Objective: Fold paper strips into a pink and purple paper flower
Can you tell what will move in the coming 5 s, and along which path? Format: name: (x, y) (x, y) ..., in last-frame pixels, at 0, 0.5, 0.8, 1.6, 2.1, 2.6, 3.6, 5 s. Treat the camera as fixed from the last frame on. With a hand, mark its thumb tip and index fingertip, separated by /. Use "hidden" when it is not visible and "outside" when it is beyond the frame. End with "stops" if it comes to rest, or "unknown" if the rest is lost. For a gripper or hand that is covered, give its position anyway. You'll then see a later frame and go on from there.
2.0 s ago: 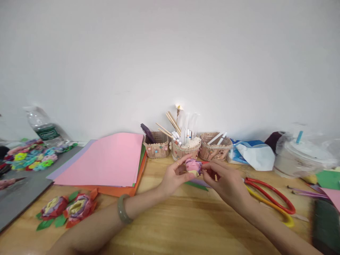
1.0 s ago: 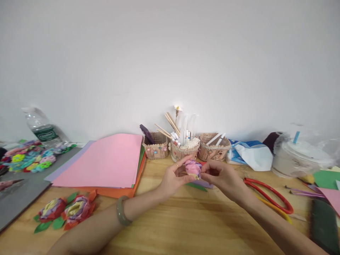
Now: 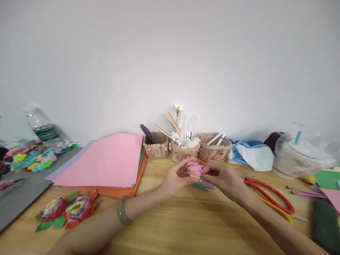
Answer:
left hand: (200, 181)/(195, 158) (198, 180)/(191, 160) (197, 177)/(188, 161) (196, 178)/(188, 160) (197, 180)/(189, 161) (193, 172)/(192, 158) (195, 175)/(191, 159) (196, 177)/(190, 160)
right hand: (201, 175)/(202, 178) (201, 170)/(200, 174) (203, 172)/(199, 170) (208, 165)/(201, 165) (204, 167)/(198, 169) (204, 168)/(201, 171) (205, 169)/(200, 171) (202, 168)/(199, 173)

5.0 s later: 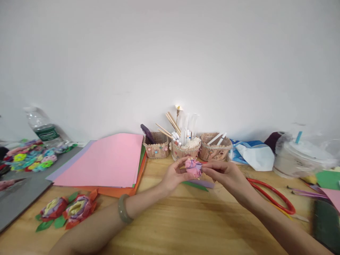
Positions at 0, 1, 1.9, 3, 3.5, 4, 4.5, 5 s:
left hand: (196, 177)/(191, 160) (197, 178)/(193, 160) (198, 181)/(190, 161) (200, 182)/(191, 162) (199, 180)/(188, 161) (197, 178)/(187, 161) (197, 177)/(190, 162) (192, 170)/(192, 157)
right hand: (202, 168)/(199, 173) (201, 169)/(199, 176) (204, 169)/(200, 170) (203, 171)/(200, 172) (207, 171)/(202, 168) (206, 175)/(198, 171) (201, 172)/(197, 172) (205, 168)/(201, 171)

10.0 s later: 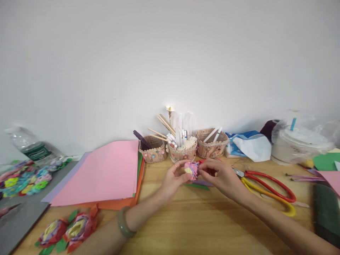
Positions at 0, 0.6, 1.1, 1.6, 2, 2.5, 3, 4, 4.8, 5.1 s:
right hand: (200, 171)/(198, 176) (200, 171)/(197, 175) (198, 168)/(198, 176) (197, 169)/(197, 175) (197, 170)/(197, 177) (198, 171)/(198, 176) (198, 170)/(196, 176) (198, 175)/(201, 179) (198, 174)/(200, 180) (196, 176)/(202, 180)

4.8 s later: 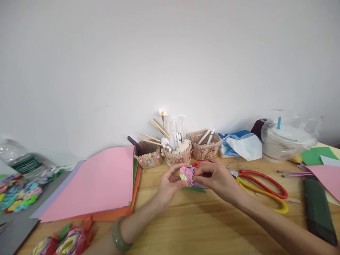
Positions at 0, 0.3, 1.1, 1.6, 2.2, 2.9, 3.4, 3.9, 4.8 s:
right hand: (192, 177)/(194, 183) (190, 179)/(196, 182) (197, 177)/(194, 177) (192, 171)/(194, 177) (193, 176)/(193, 180) (197, 174)/(194, 177) (197, 177)/(193, 177) (197, 172)/(191, 175) (195, 175)/(190, 176)

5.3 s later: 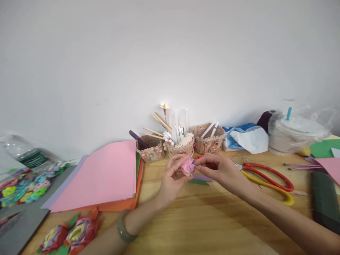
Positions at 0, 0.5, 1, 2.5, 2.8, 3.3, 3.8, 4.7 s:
right hand: (197, 167)/(192, 168) (196, 170)/(194, 173) (200, 169)/(199, 172) (196, 168)/(195, 174) (198, 170)/(196, 175) (198, 172)/(199, 177) (196, 172)/(200, 177) (198, 165)/(192, 169)

